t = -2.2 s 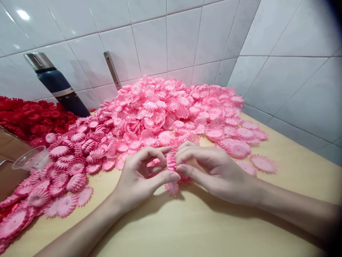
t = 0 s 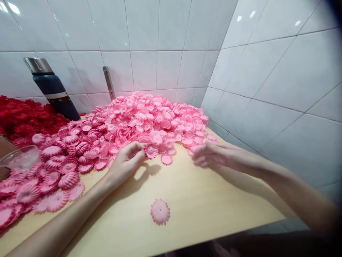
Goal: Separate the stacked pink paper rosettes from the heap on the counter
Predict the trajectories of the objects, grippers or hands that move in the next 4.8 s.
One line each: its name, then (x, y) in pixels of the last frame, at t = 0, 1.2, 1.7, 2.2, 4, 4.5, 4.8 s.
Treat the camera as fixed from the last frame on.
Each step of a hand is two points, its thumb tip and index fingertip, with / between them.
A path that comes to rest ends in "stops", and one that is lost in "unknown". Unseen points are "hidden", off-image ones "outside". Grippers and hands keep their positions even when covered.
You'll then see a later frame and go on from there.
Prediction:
stack of pink paper rosettes: (151, 151) (159, 142) (166, 144) (152, 140) (157, 129) (170, 138) (168, 148)
left hand: (148, 153)/(148, 157) (157, 143)/(153, 147) (162, 146)/(160, 147) (149, 141)/(148, 142) (154, 132)/(152, 134) (165, 137)/(165, 139) (166, 149)/(163, 151)
right hand: (208, 141)/(200, 154) (217, 168)/(207, 166) (266, 162)/(246, 157) outside/(84, 255) (299, 141)/(276, 144) (276, 136)/(264, 132) unknown

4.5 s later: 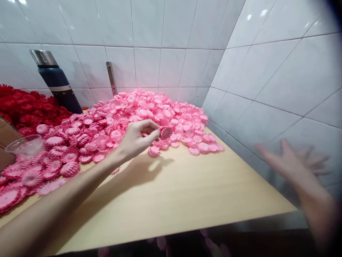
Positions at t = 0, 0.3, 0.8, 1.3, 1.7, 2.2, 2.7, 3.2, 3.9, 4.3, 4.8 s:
stack of pink paper rosettes: (166, 133) (164, 143) (155, 144) (152, 147) (153, 145) (153, 147) (153, 143) (158, 147) (170, 136) (157, 149) (155, 147)
left hand: (162, 132)/(162, 134) (162, 143)/(160, 145) (153, 145)/(149, 148) (151, 146)/(146, 150) (156, 150)/(151, 143) (153, 149)/(153, 139) (157, 151)/(153, 139) (159, 153)/(158, 147) (154, 151)/(156, 161) (159, 156)/(156, 148) (156, 153)/(153, 149)

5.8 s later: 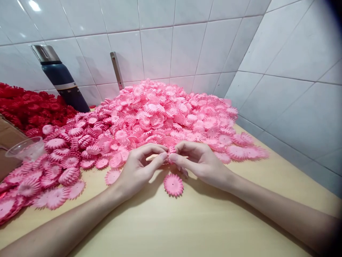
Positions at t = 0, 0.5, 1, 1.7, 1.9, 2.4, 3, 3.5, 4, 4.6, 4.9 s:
stack of pink paper rosettes: (171, 153) (170, 153) (171, 153) (185, 145) (187, 149) (170, 152) (167, 155) (168, 155) (171, 157) (192, 154) (172, 151)
left hand: (168, 156)/(170, 159) (171, 159)/(170, 160) (169, 156)/(170, 161) (147, 138)/(147, 144) (148, 137)/(148, 141) (166, 152)/(165, 156) (167, 152)/(165, 156) (167, 153)/(165, 157) (172, 161)/(171, 164) (133, 134)/(131, 136) (163, 152)/(157, 136)
right hand: (170, 159)/(174, 161) (171, 162)/(170, 163) (172, 160)/(172, 163) (189, 142)/(192, 149) (191, 147)/(195, 155) (171, 161)/(176, 157) (170, 159)/(170, 161) (169, 162)/(173, 164) (170, 162)/(175, 167) (186, 135)/(185, 145) (176, 153)/(173, 132)

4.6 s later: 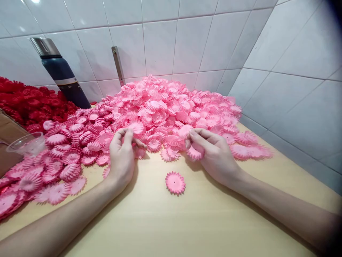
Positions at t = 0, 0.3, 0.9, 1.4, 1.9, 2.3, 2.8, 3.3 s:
stack of pink paper rosettes: (195, 151) (175, 149) (169, 150) stops
left hand: (135, 130)/(133, 133) (166, 149)/(159, 133) (174, 162)/(166, 148) (169, 155)/(169, 156) (170, 154)/(169, 155) (171, 155)/(169, 157) (169, 154)/(168, 156) (169, 155)/(171, 159)
right hand: (189, 132)/(188, 143) (178, 150)/(176, 130) (175, 155)/(179, 139) (174, 159)/(178, 142) (175, 158)/(176, 142) (174, 159)/(176, 143) (175, 161)/(177, 144) (175, 161)/(178, 142)

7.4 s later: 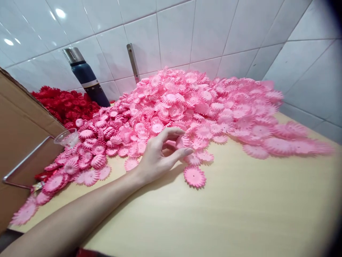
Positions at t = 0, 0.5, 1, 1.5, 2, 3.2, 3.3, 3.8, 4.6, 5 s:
stack of pink paper rosettes: (184, 143) (183, 141) (184, 136) (184, 141) (187, 143) (188, 140) (188, 140) (194, 134) (191, 142) (189, 139)
left hand: (190, 150)/(185, 136) (189, 149)/(184, 135) (186, 146)/(181, 132) (190, 153)/(182, 148) (188, 151)/(188, 151) (184, 145)/(186, 151) (183, 145)/(185, 152) (170, 131)/(173, 138) (175, 133)/(175, 137) (186, 145)/(187, 149)

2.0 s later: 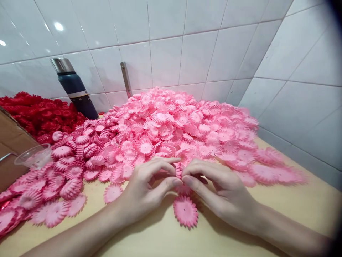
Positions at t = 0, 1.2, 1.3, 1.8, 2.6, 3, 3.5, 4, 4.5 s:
stack of pink paper rosettes: (180, 171) (180, 168) (180, 168) (186, 162) (183, 170) (181, 166) (180, 164) (181, 162) (195, 141)
left hand: (180, 181)/(180, 181) (177, 174)/(179, 181) (175, 173)/(178, 182) (161, 157)/(164, 165) (166, 159)/(167, 163) (178, 174)/(179, 179) (169, 164)/(171, 169) (167, 162)/(167, 168) (156, 153)/(150, 142)
right hand: (185, 179)/(183, 186) (185, 178)/(186, 184) (187, 178)/(188, 185) (202, 160)/(202, 170) (194, 175)/(192, 176) (186, 179)/(183, 181) (187, 171)/(188, 180) (187, 170)/(187, 178) (199, 155)/(195, 153)

